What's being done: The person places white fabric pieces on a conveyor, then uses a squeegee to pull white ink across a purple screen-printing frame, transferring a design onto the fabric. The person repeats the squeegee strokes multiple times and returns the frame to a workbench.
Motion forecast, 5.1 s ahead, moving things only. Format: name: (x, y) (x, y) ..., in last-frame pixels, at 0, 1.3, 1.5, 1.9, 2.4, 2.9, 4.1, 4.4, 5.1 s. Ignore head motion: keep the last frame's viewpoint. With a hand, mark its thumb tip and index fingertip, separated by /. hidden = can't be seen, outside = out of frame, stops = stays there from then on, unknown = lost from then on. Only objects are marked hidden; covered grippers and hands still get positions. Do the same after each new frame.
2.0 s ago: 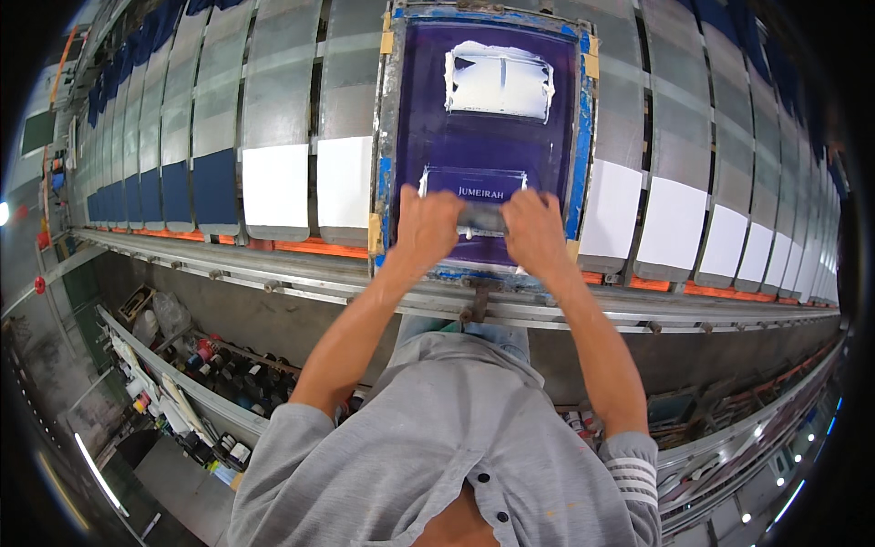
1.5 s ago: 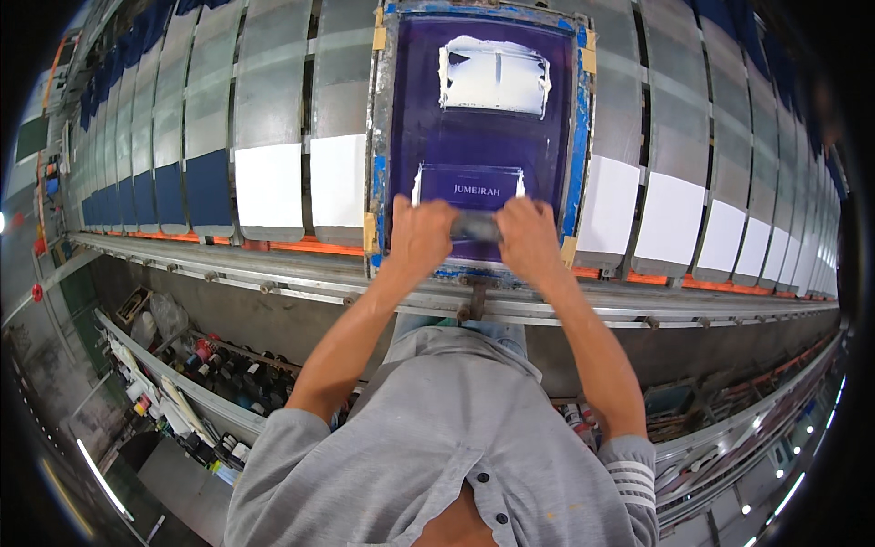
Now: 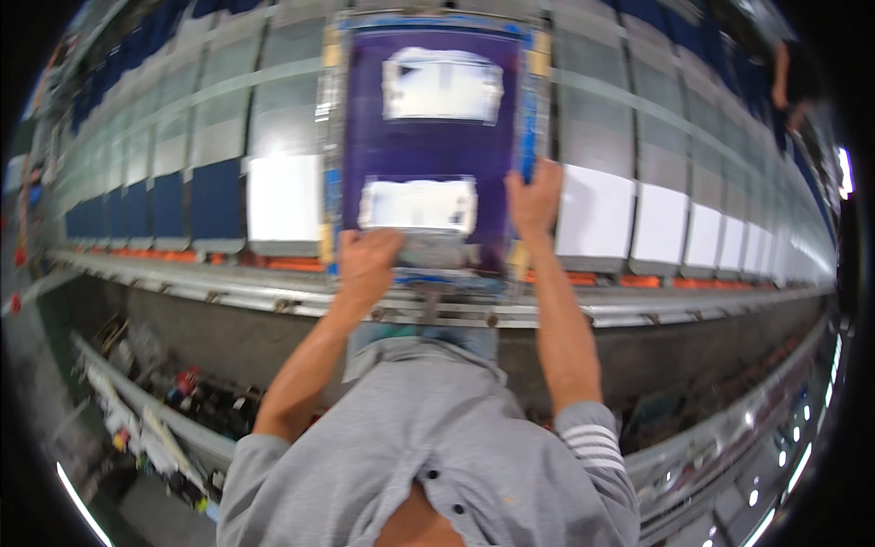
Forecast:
purple screen-printing frame: (433, 148) (396, 150) (396, 150) (396, 150) (396, 150) (400, 154) (309, 154) stops
gray squeegee: (427, 250) (395, 179) (389, 232) (392, 191) (392, 197) (397, 194) (295, 236) (301, 219) (298, 181)
left hand: (385, 250)/(400, 240) (357, 183)/(372, 181) (361, 223)/(374, 219) (360, 193)/(374, 188) (360, 198)/(375, 194) (354, 199)/(372, 188) (268, 238)/(278, 231) (271, 220)/(281, 216) (275, 191)/(283, 189)
right hand: (514, 175)/(540, 157) (416, 195)/(415, 173) (415, 234)/(413, 226) (419, 202)/(418, 192) (419, 209)/(416, 194) (476, 164)/(510, 150) (383, 163)/(412, 144) (310, 185)/(329, 159) (318, 188)/(316, 184)

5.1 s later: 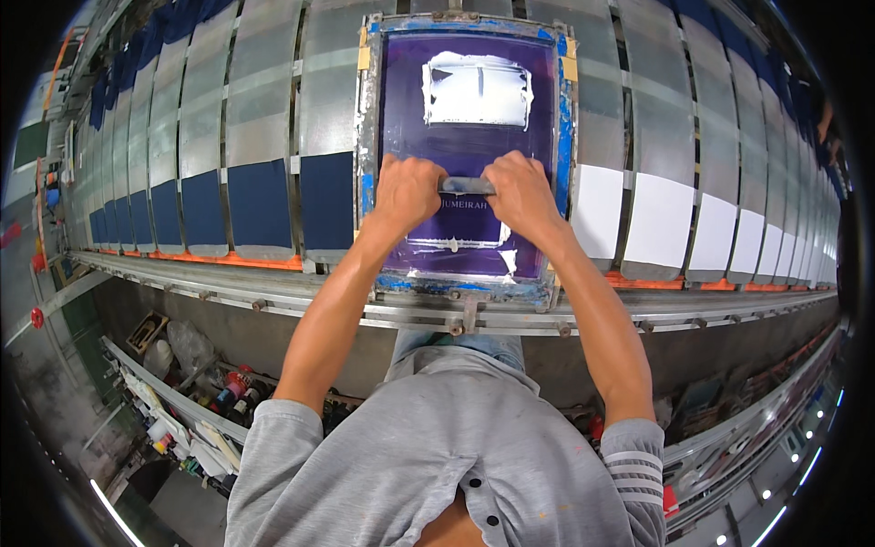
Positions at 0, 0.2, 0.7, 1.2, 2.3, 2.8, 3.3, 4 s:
purple screen-printing frame: (468, 153) (468, 153) (468, 153) (468, 157) (303, 163) (278, 170) (257, 174) (258, 174)
gray squeegee: (465, 186) (461, 254) (462, 252) (467, 234) (279, 248) (253, 258) (247, 260) (242, 265)
left hand: (430, 194)/(440, 193) (429, 242)/(443, 239) (432, 244)/(445, 238) (422, 237)/(442, 218) (250, 254)/(261, 239) (245, 256)/(247, 241) (243, 264)/(243, 243) (237, 263)/(236, 246)
right hand: (494, 197)/(492, 192) (488, 254)/(486, 246) (484, 255)/(488, 241) (546, 192)/(575, 175) (357, 197)/(382, 177) (491, 310)/(491, 306) (533, 324)/(531, 321) (541, 324)/(537, 321)

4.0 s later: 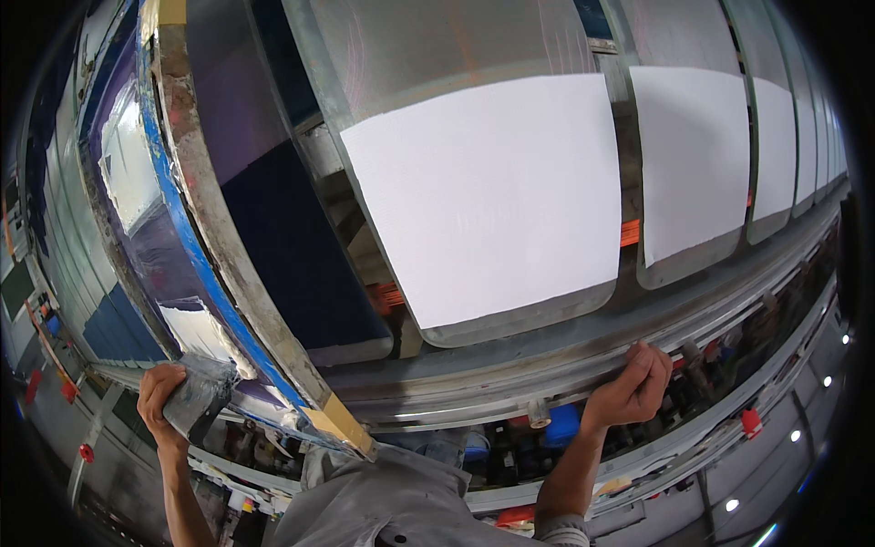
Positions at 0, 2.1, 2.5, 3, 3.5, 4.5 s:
purple screen-printing frame: (171, 253) (126, 225) (126, 391) (219, 487) (172, 446) (143, 412)
gray squeegee: (198, 397) (173, 493) (188, 456) (266, 505) (203, 470) (158, 442)
left hand: (193, 396)/(179, 377) (173, 504)/(167, 476) (193, 464)/(188, 450) (271, 514)/(268, 505) (208, 477)/(206, 471) (159, 446)/(161, 439)
right hand: (648, 353)/(641, 345) (151, 307)/(178, 273) (118, 379)/(131, 357) (181, 456)/(185, 453) (146, 423)/(153, 421) (126, 414)/(125, 410)

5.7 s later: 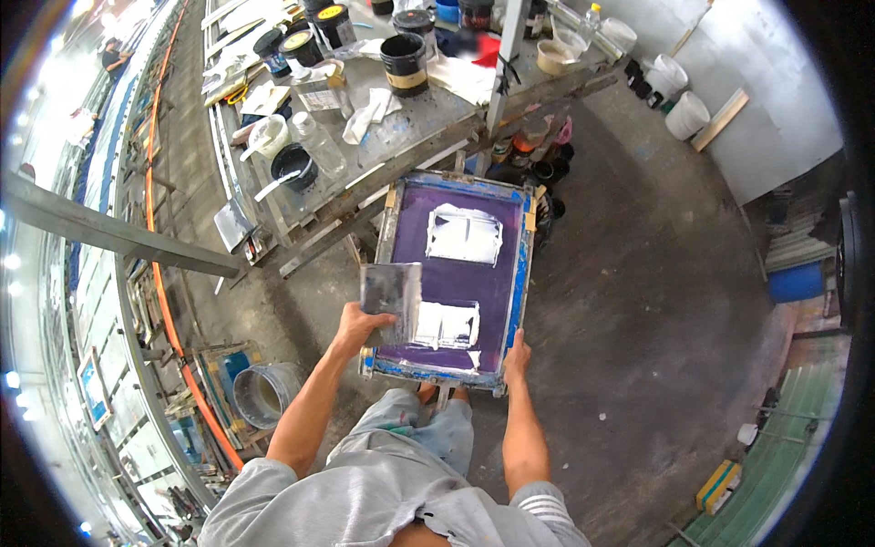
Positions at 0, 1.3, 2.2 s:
gray squeegee: (391, 302) (444, 340) (453, 210)
left hand: (390, 315)/(387, 311) (422, 341)/(432, 332) (431, 215)/(442, 207)

